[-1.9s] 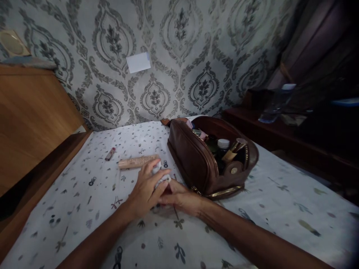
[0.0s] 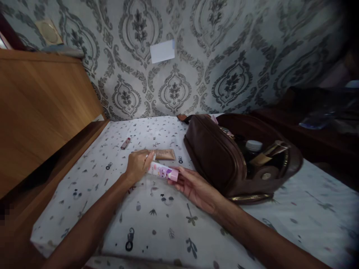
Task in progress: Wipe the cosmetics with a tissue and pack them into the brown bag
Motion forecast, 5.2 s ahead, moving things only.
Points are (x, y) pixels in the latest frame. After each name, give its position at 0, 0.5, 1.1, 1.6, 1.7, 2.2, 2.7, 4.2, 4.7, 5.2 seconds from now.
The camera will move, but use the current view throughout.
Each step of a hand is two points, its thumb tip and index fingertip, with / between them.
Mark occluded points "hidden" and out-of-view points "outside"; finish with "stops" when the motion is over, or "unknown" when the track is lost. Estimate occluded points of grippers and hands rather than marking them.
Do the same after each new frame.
white tissue: (152, 157) (149, 156) (148, 178) (145, 183) (156, 188) (143, 187) (159, 196) (139, 190) (128, 186) (143, 208)
pink and white tube with pink cap: (163, 172) (159, 180) (162, 183) (160, 185) (164, 186) (160, 185) (166, 191) (157, 195) (154, 195) (159, 197)
left hand: (153, 151)/(146, 166) (149, 150)/(146, 158) (148, 180)/(151, 180) (142, 189)/(150, 181) (150, 192)/(159, 183) (133, 186)/(144, 183) (160, 190)/(156, 188) (127, 193)/(131, 198) (129, 195)/(131, 183) (144, 197)/(143, 197)
right hand: (177, 169)/(170, 169) (167, 186)/(168, 173) (168, 190)/(167, 179) (168, 191)/(166, 184) (168, 191)/(166, 185) (166, 192)/(165, 183) (171, 196)/(165, 184) (165, 200)/(162, 193) (164, 203)/(162, 194) (164, 205)/(164, 197)

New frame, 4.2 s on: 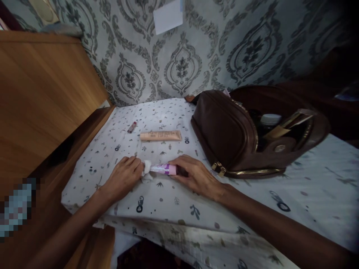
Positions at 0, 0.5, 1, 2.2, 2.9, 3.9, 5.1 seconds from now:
white tissue: (146, 167) (136, 162) (151, 181) (174, 189) (167, 181) (164, 169) hidden
pink and white tube with pink cap: (164, 170) (161, 170) (165, 171) (180, 158) (178, 177) (179, 172) outside
left hand: (136, 168)/(140, 173) (137, 169)/(139, 160) (152, 172)/(151, 173) (175, 172)/(167, 178) (173, 168)/(170, 165) (177, 164)/(170, 170) (265, 192)/(269, 162)
right hand: (171, 174)/(168, 168) (170, 176)/(168, 169) (170, 177)/(170, 171) (178, 156)/(172, 160) (172, 179)/(174, 184) (173, 180)/(166, 155) outside

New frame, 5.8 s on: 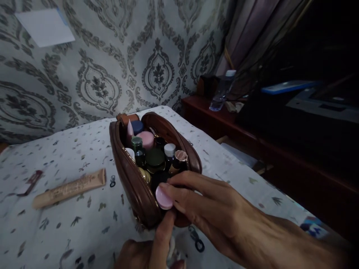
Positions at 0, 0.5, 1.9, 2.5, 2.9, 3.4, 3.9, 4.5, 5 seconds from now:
white tissue: hidden hidden (29, 181) (23, 200) (35, 234) (21, 246) (52, 231) (43, 255) (29, 245)
small reddish lip gloss: (30, 183) (30, 183) (18, 176) (52, 181) (77, 209) (73, 219) (78, 218) (74, 223) (71, 222)
right hand: (184, 205)/(160, 201) (185, 204)/(161, 204) outside (39, 248)/(60, 219) (47, 230)/(66, 220) (39, 254)/(58, 229) (42, 251)/(59, 229) (36, 254)/(62, 231) (29, 240)/(54, 225)

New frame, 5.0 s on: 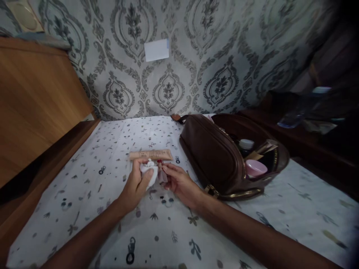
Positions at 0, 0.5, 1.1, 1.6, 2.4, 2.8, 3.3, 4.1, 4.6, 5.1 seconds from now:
white tissue: (149, 173) (154, 175) (157, 176) (147, 169) (160, 179) (146, 166) (161, 182) (146, 167) (161, 181) (147, 166)
small reddish lip gloss: (162, 173) (163, 181) (164, 181) (161, 183) (159, 171) (160, 182) (163, 169) (160, 178) (160, 169) (160, 178)
left hand: (149, 168)/(148, 164) (157, 175)/(159, 174) (160, 177)/(163, 176) (152, 167)/(152, 168) (161, 180)/(165, 177) (150, 166)/(151, 165) (164, 185)/(168, 181) (150, 166)/(151, 164) (163, 183)/(166, 179) (151, 167)/(151, 164)
right hand: (161, 166)/(160, 168) (163, 171)/(158, 173) (163, 174)/(156, 172) (160, 180)/(152, 173) (165, 173)/(159, 167) (161, 183)/(155, 175) (166, 173)/(159, 168) (163, 178)/(156, 173) (166, 173)/(159, 167) (162, 179)/(156, 174)

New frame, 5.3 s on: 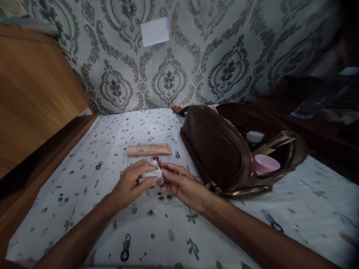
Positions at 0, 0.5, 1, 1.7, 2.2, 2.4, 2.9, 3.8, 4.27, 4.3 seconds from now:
white tissue: (153, 175) (143, 164) (158, 181) (142, 164) (149, 171) (155, 177) (140, 161) (141, 162) (143, 164) (143, 164)
small reddish lip gloss: (158, 165) (158, 174) (159, 165) (155, 172) (156, 167) (156, 162) (155, 174) (155, 175) stops
left hand: (156, 177)/(159, 173) (147, 164)/(148, 160) (161, 188)/(166, 182) (147, 162)/(148, 159) (153, 173)/(156, 168) (157, 181)/(161, 177) (145, 160)/(146, 157) (145, 161)/(147, 157) (147, 164)/(149, 161) (147, 164)/(149, 161)
right hand: (160, 170)/(155, 166) (158, 171)/(152, 173) (161, 167)/(155, 167) (158, 175)/(153, 166) (160, 174)/(156, 162) (161, 170)/(157, 162) (158, 178)/(151, 173) (158, 176)/(150, 167) (157, 178)/(150, 170) (157, 177)/(150, 170)

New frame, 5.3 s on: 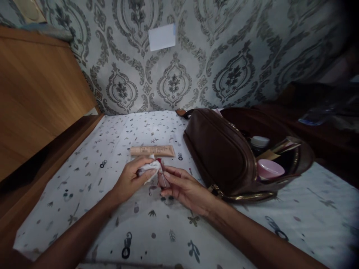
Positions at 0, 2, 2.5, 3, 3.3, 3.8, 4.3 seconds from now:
white tissue: (150, 169) hidden hidden hidden (131, 150) (148, 154) (140, 191)
small reddish lip gloss: (162, 175) (230, 99) (223, 118) (232, 121) stops
beige cosmetic tube: (153, 151) (153, 151) (153, 151) (153, 151) (153, 151) (158, 150) (148, 169)
right hand: (162, 174)/(154, 169) (240, 122)/(228, 117) (227, 120)/(229, 114) (258, 98)/(245, 100) (296, 124)/(262, 119) (175, 182)/(169, 171) (155, 172)/(151, 167)

